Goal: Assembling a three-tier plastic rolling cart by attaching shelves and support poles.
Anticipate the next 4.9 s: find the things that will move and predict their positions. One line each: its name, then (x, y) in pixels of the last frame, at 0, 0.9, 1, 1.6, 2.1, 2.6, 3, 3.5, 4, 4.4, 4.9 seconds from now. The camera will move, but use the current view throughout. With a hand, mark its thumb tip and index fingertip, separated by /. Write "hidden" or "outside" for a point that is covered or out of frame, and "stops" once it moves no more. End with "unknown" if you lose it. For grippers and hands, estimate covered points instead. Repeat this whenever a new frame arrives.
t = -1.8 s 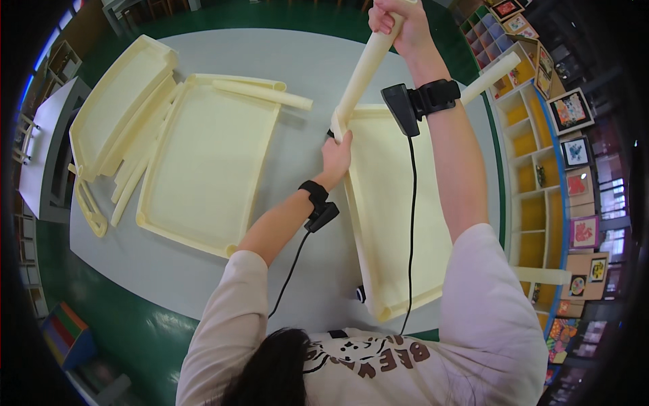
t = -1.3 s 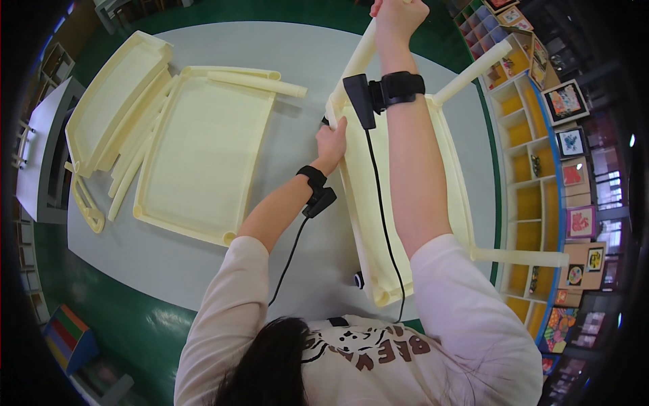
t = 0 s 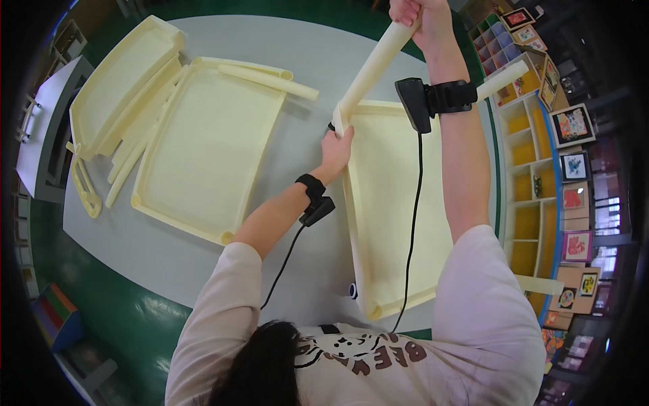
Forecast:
cream plastic support pole: (375, 63) (366, 72) (364, 73) (362, 67) (365, 68) (372, 63) (387, 60) stops
cream plastic support pole: (270, 80) (270, 80) (270, 80) (270, 80) (270, 80) (270, 80) (270, 80) (271, 81) (263, 103) (400, 278) outside
left hand: (352, 124)/(342, 135) (351, 128)/(340, 138) (350, 128)/(339, 139) (350, 131)/(340, 140) (353, 131)/(343, 141) (351, 131)/(340, 142) (330, 112)/(315, 101) (302, 81)/(296, 76) (303, 147)/(308, 140) (319, 280)/(330, 293) (358, 310)/(363, 316)
right hand: outside/(419, 6) outside/(421, 8) outside/(421, 12) outside/(405, 1) outside/(406, 1) outside/(402, 4) outside/(464, 5) (504, 298)/(513, 290) (476, 312)/(483, 308) (428, 344)/(487, 285) (485, 354)/(489, 351)

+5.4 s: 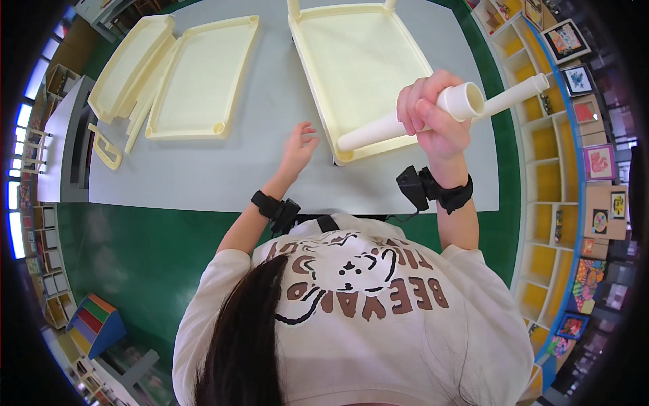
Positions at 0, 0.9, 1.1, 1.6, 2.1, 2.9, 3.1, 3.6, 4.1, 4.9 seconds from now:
cream cart base tray with wheels and poles: (363, 71) (359, 76) (358, 76) (361, 82) (360, 79) (366, 82) (371, 86) (380, 90) (381, 95) (386, 98)
cream plastic support pole: (396, 124) (347, 74) (337, 83) (280, 109) (324, 144) (338, 161) (329, 165) (346, 184) (363, 176) (385, 171)
left hand: (314, 135)/(308, 120) (336, 151)/(343, 141) (338, 153)/(344, 143) (341, 157)/(347, 147) (343, 151)/(347, 144) (341, 153)/(347, 144) (337, 154)/(343, 145) (336, 149)/(346, 138) (337, 83)/(349, 88) (338, 91)/(346, 99)
right hand: (419, 102)/(431, 108) (400, 96)/(409, 103) (383, 95)/(394, 105) (381, 92)/(388, 102) (385, 112)/(388, 111) (412, 136)/(422, 132) (369, 98)/(398, 111) (396, 139)/(420, 136) (397, 137)/(423, 147) (435, 117)/(443, 148)

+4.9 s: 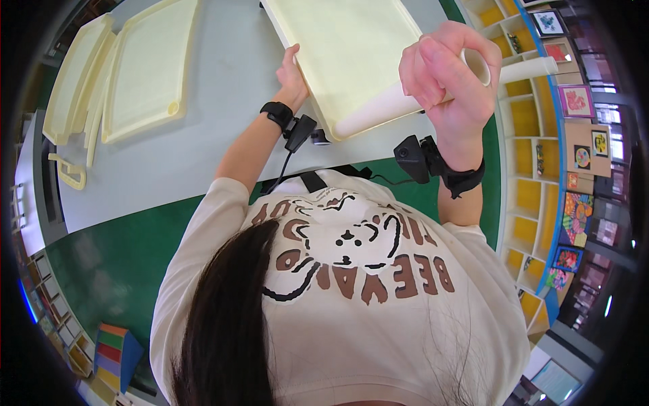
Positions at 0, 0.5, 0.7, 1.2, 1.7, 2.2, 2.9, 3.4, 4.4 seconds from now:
cream cart base tray with wheels and poles: (350, 43) (346, 35) (348, 36) (355, 36) (351, 35) (353, 39) (355, 41) (355, 44) (344, 30)
cream plastic support pole: (398, 99) (412, 71) (412, 72) (414, 75) (411, 79) (406, 89) (409, 89) (411, 87) (417, 94)
left hand: (297, 43)/(306, 50) (290, 39)/(303, 45) (292, 38)/(302, 44) (294, 37)/(306, 50) (290, 38)/(302, 49) (289, 39)/(301, 51) (296, 39)/(307, 49) (296, 40)/(308, 52) (270, 50)/(275, 63)
right hand: (433, 40)/(446, 75) (455, 5)/(455, 27) outside/(456, 15) (480, 40)/(449, 31) (476, 62)/(476, 68) (464, 43)/(462, 66) (461, 31)/(449, 43) (470, 28)/(459, 39) (489, 88)/(496, 46)

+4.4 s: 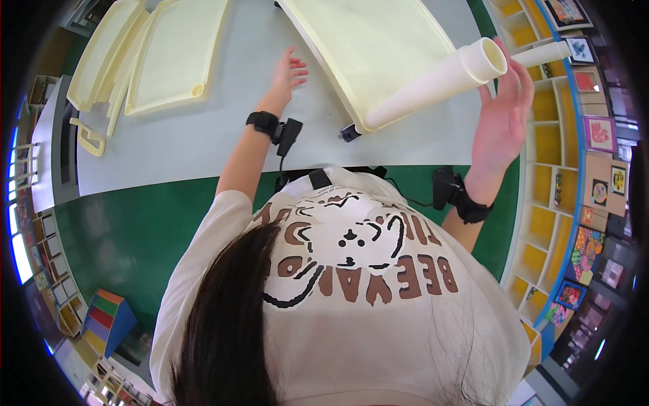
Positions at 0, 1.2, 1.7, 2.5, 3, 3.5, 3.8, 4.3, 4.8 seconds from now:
cream cart base tray with wheels and poles: (370, 43) (370, 43) (370, 43) (370, 43) (370, 43) (370, 43) (370, 43) (367, 31) (358, 23)
cream plastic support pole: (428, 89) (428, 89) (428, 89) (428, 89) (428, 89) (428, 89) (428, 89) (368, 79) outside
cream plastic shelf tray: (176, 53) (165, 37) (170, 32) (155, 6) (152, 3) hidden hidden hidden hidden
left hand: (295, 44)/(300, 57) (216, 91)/(200, 85) (211, 90)/(200, 91) (153, 56)/(149, 68) (109, 68)/(111, 76) (44, 116)/(56, 110) (47, 102)/(53, 98) unknown
right hand: (503, 97)/(515, 55) (434, 137)/(431, 130) (453, 147)/(456, 149) (510, 141)/(508, 142) (552, 117)/(559, 112) (587, 91)/(611, 117) (511, 42)/(517, 26) (500, 50)/(500, 55) (438, 56)/(445, 63)

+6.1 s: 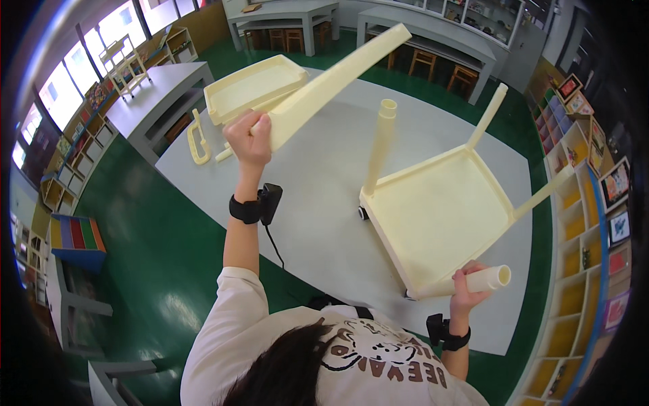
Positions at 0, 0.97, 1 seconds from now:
cream plastic shelf tray: (322, 87) (489, 97) (493, 104)
left hand: (265, 115)/(265, 115) (420, 124)/(387, 88) (432, 136)/(397, 96)
right hand: (460, 268)/(473, 269) (426, 249)/(434, 243) (424, 248)/(433, 242)

